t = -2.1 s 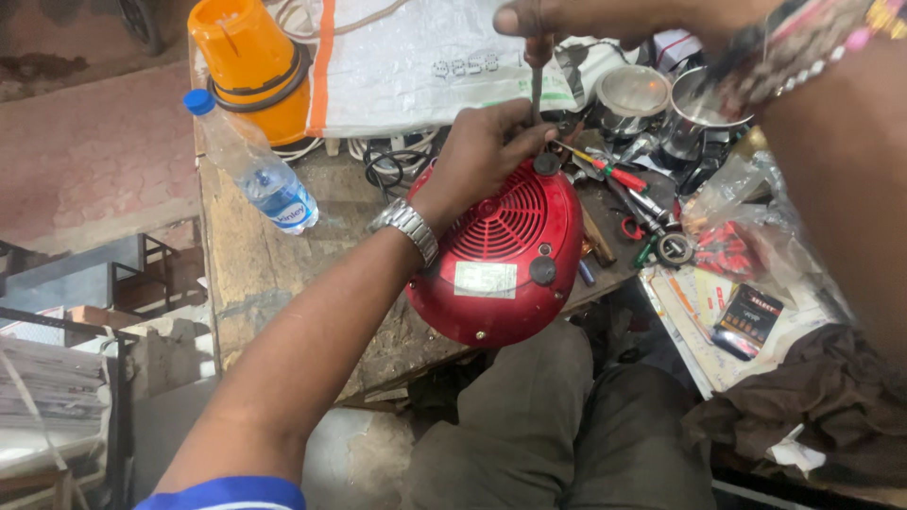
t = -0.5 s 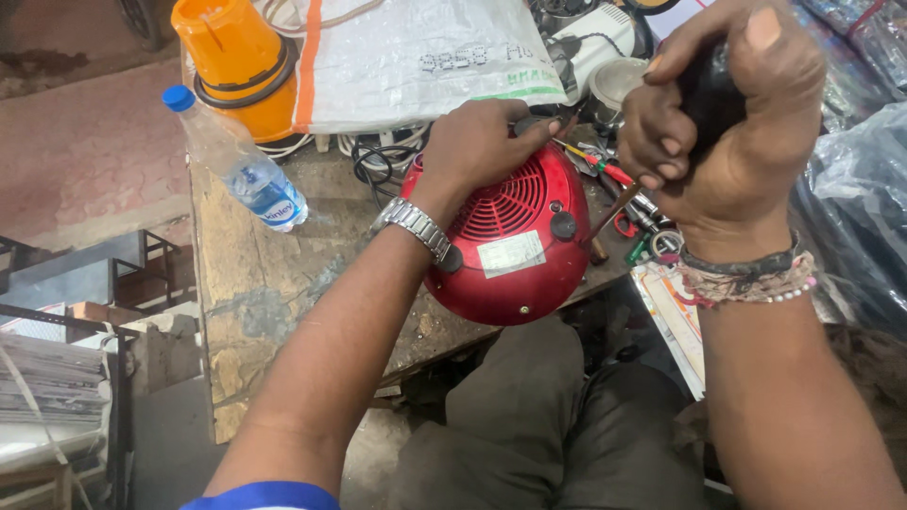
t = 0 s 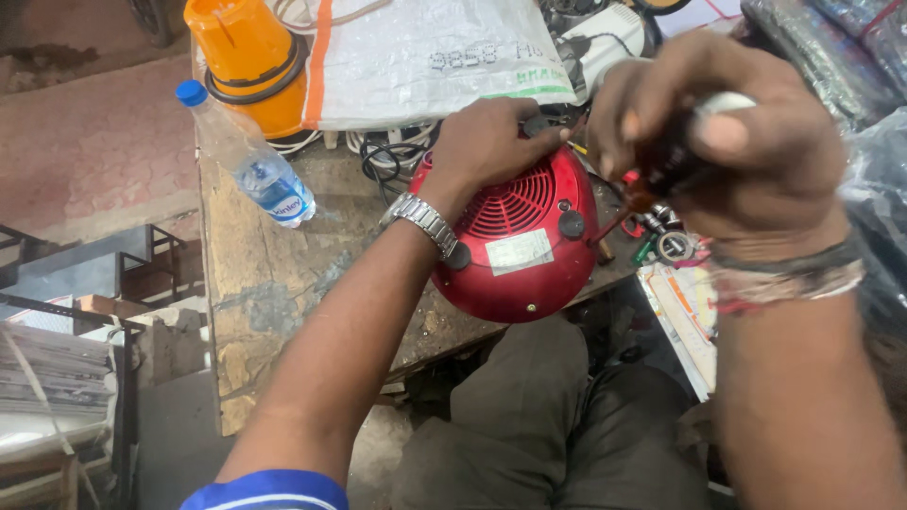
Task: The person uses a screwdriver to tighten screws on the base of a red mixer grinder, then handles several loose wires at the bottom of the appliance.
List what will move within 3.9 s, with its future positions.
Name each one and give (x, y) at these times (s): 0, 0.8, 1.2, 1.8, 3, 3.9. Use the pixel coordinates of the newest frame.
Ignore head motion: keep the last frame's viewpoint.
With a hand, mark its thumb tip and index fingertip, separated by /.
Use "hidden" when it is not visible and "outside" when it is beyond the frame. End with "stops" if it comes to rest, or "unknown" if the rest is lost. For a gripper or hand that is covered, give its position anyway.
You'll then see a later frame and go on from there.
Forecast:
red mixer grinder base: (510, 227) (507, 233) (510, 231) (512, 229) (511, 213) (513, 208)
large black-handled screwdriver: (663, 173) (722, 146) (617, 144) (627, 133) (631, 135) (655, 124)
left hand: (566, 135)/(532, 125) (557, 134)/(529, 138) (561, 135)/(533, 129) (556, 140)/(540, 124) (558, 113)/(532, 111) (560, 113)/(532, 107)
right hand: (746, 43)/(669, 74) (790, 87)/(710, 139) (651, 80)/(622, 134) (620, 87)/(602, 121) (692, 44)/(672, 99) outside/(698, 40)

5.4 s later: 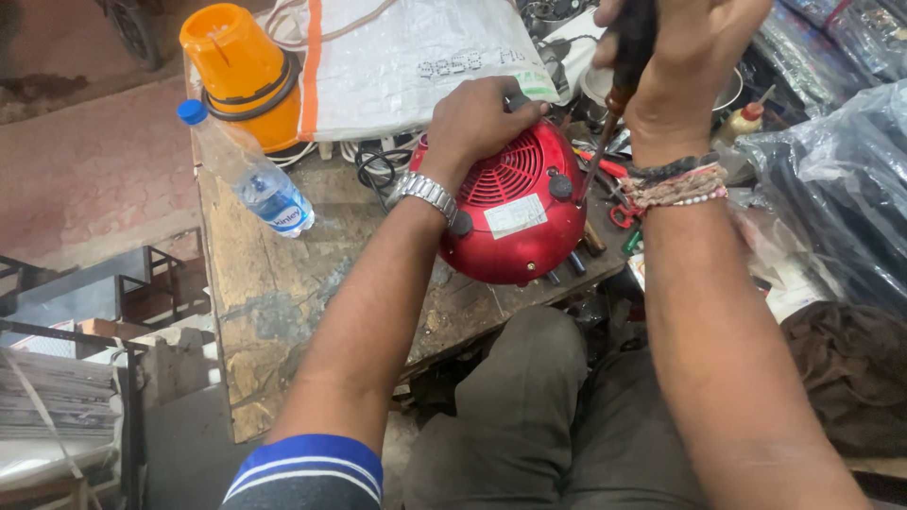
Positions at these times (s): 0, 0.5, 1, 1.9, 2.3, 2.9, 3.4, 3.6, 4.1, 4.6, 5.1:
red mixer grinder base: (505, 201) (503, 203) (503, 203) (493, 194) (490, 195) (495, 190) (498, 187) (497, 191) (497, 178) (500, 198) (450, 193)
large black-handled screwdriver: (619, 96) (623, 100) (654, 116) (593, 169) (647, 133) (496, 271) (462, 266) (475, 268) (495, 203) (678, 176) (588, 211)
left hand: (543, 108)/(520, 103) (542, 109)/(522, 101) (543, 93)/(509, 83) (469, 245)/(465, 206) (442, 249)/(447, 228) (457, 234)/(453, 224) (464, 227)/(463, 223) (464, 228)/(464, 223) (467, 222)/(470, 209) (475, 205)/(425, 148) (404, 155)/(433, 112)
right hand: outside outside outside/(722, 3) (594, 178)/(607, 149) (638, 141)/(670, 91) (540, 265)/(523, 192) (520, 240)/(507, 178) (518, 245)/(508, 186) (525, 227)/(525, 171) (681, 177)/(712, 154) (615, 233)/(622, 210)

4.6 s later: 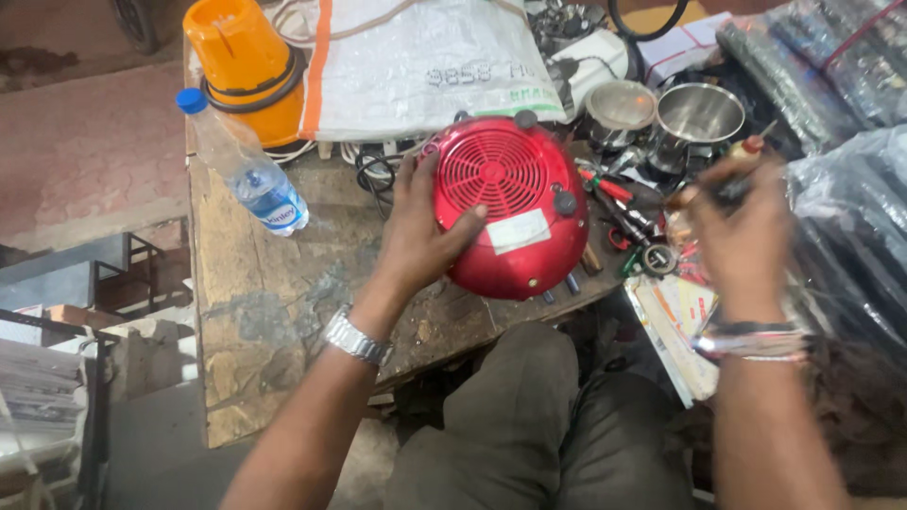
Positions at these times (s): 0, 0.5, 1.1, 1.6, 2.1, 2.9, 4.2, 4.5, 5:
red mixer grinder base: (506, 205) (454, 196) (458, 213) (443, 198) (438, 200) (436, 200) (448, 205) stops
large black-handled screwdriver: (709, 198) (596, 225) stops
small green-handled screwdriver: (631, 261) hidden hidden (646, 235) (664, 182) (597, 174) (544, 188) (544, 182) (545, 172)
left hand: (480, 211)/(432, 148) (410, 155)/(442, 113) (509, 149)/(498, 115) (511, 243)/(523, 167) (513, 239)/(513, 145) (509, 241)/(512, 144) (483, 157)/(449, 121) stops
right hand: (688, 197)/(722, 176) (614, 248)/(623, 225) (636, 259)/(631, 246) (647, 256)/(628, 241) (648, 184)/(673, 156) (582, 175)/(589, 154) (582, 192)/(562, 177) (542, 207)/(538, 196) (564, 176)/(548, 170)

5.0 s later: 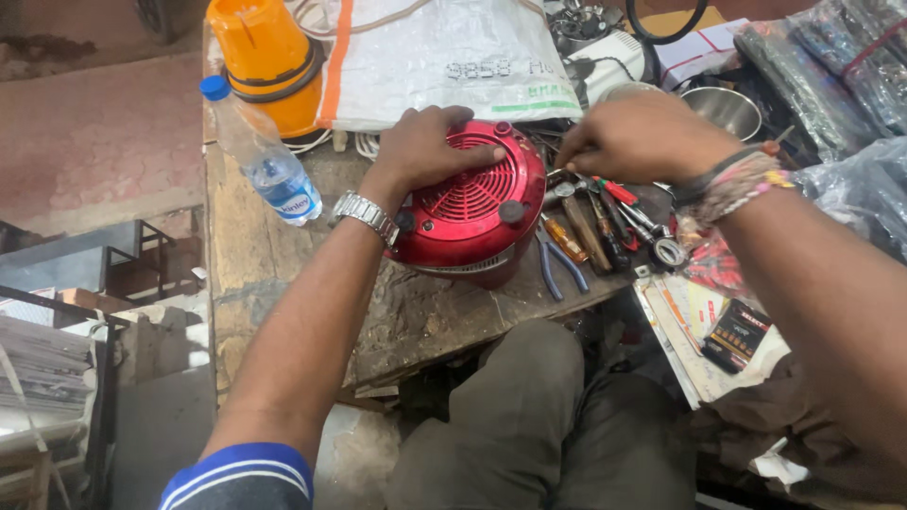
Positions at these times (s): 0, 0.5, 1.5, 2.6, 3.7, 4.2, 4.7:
red mixer grinder base: (466, 201) (463, 198) (465, 210) (499, 226) (508, 221) (506, 223) (541, 223)
small green-handled screwdriver: (561, 170) (559, 180) (580, 164) (597, 193) (606, 196) (591, 184) (580, 168)
left hand: (501, 158)/(467, 118) (495, 143)/(463, 110) (480, 144)/(455, 133) (527, 147)/(518, 131) (527, 125)/(527, 100) (507, 130)/(500, 96) (541, 133)/(523, 112)
right hand: (579, 175)/(563, 169) (558, 173)/(559, 169) (572, 178)/(580, 160) (582, 202)/(582, 197) (575, 200)/(592, 197) (593, 199)/(585, 158) (564, 175)/(571, 159)

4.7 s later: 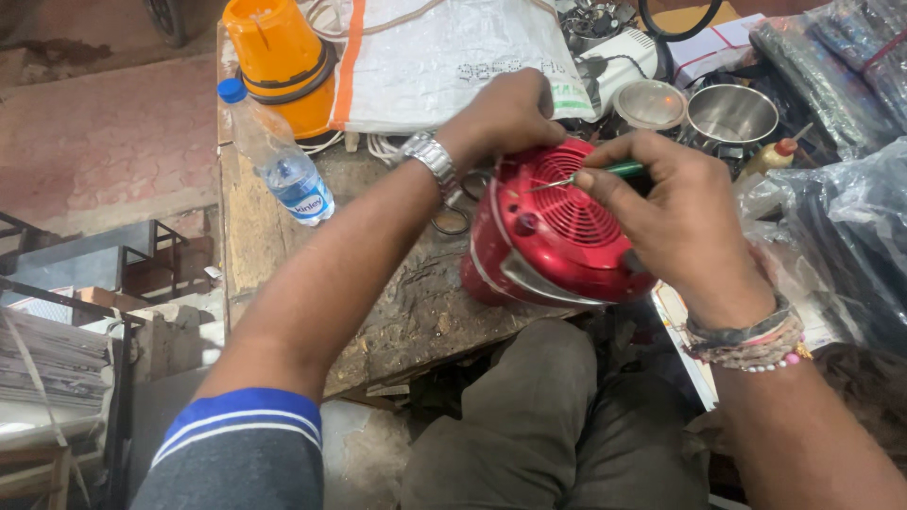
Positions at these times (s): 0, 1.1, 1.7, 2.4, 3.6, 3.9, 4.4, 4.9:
red mixer grinder base: (556, 227) (547, 257) (552, 254) (516, 251) (533, 230) (536, 225) (535, 227) (544, 221)
small green-handled screwdriver: (598, 173) (515, 229) hidden hidden (631, 209) stops
left hand: (557, 138)/(539, 117) (558, 157)/(541, 146) (533, 141)/(518, 127) (495, 134)/(489, 122) (502, 149)/(492, 141) (503, 144)/(489, 128) (446, 250)/(458, 217) (447, 239)/(459, 215)
right hand: (583, 180)/(589, 165) (521, 209)/(548, 208) (487, 199)/(459, 185) (422, 172)/(402, 150) (646, 234)/(646, 208) (634, 264)/(635, 238) (580, 297)/(586, 279) (632, 253)/(633, 245)

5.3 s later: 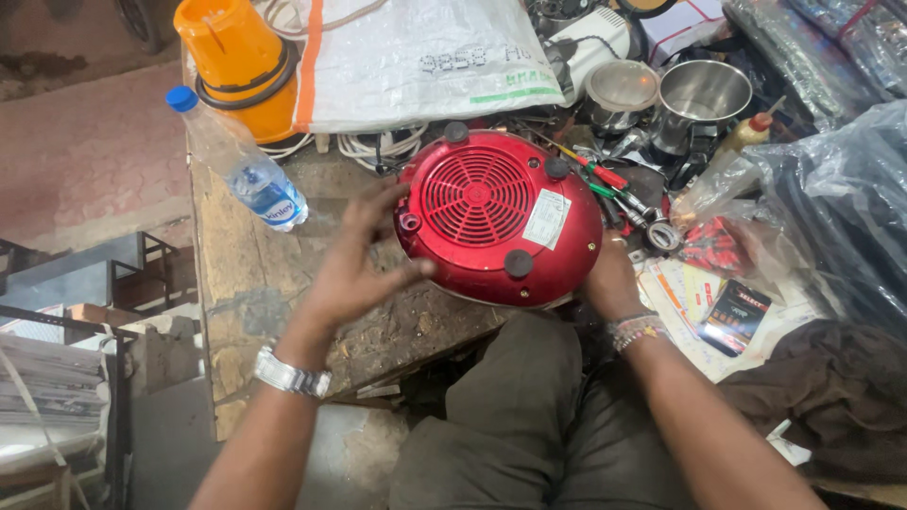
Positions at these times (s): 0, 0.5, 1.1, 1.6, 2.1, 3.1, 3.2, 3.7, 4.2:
red mixer grinder base: (499, 217) (495, 219) (489, 222) (487, 224) (475, 239) (487, 226) (487, 226) (486, 233) (491, 227)
large black-handled screwdriver: hidden hidden (622, 209) (563, 63) (364, 116) (371, 132) (374, 126) (358, 99) (493, 87)
left hand: (438, 268)/(403, 183) (456, 298)/(397, 187) (410, 238)/(402, 215) (419, 239)/(393, 196) (423, 243)/(399, 193) (411, 173)/(399, 157) (412, 170)/(403, 152) (413, 225)/(381, 192) (398, 246)/(399, 234)
right hand: (580, 251)/(580, 238) (610, 246)/(611, 230) (612, 223)/(612, 203) (621, 37)/(618, 30) (366, 102)/(345, 23) (336, 121)/(306, 46) (350, 113)/(326, 65) (351, 104)/(314, 26) (495, 89)/(519, 30)

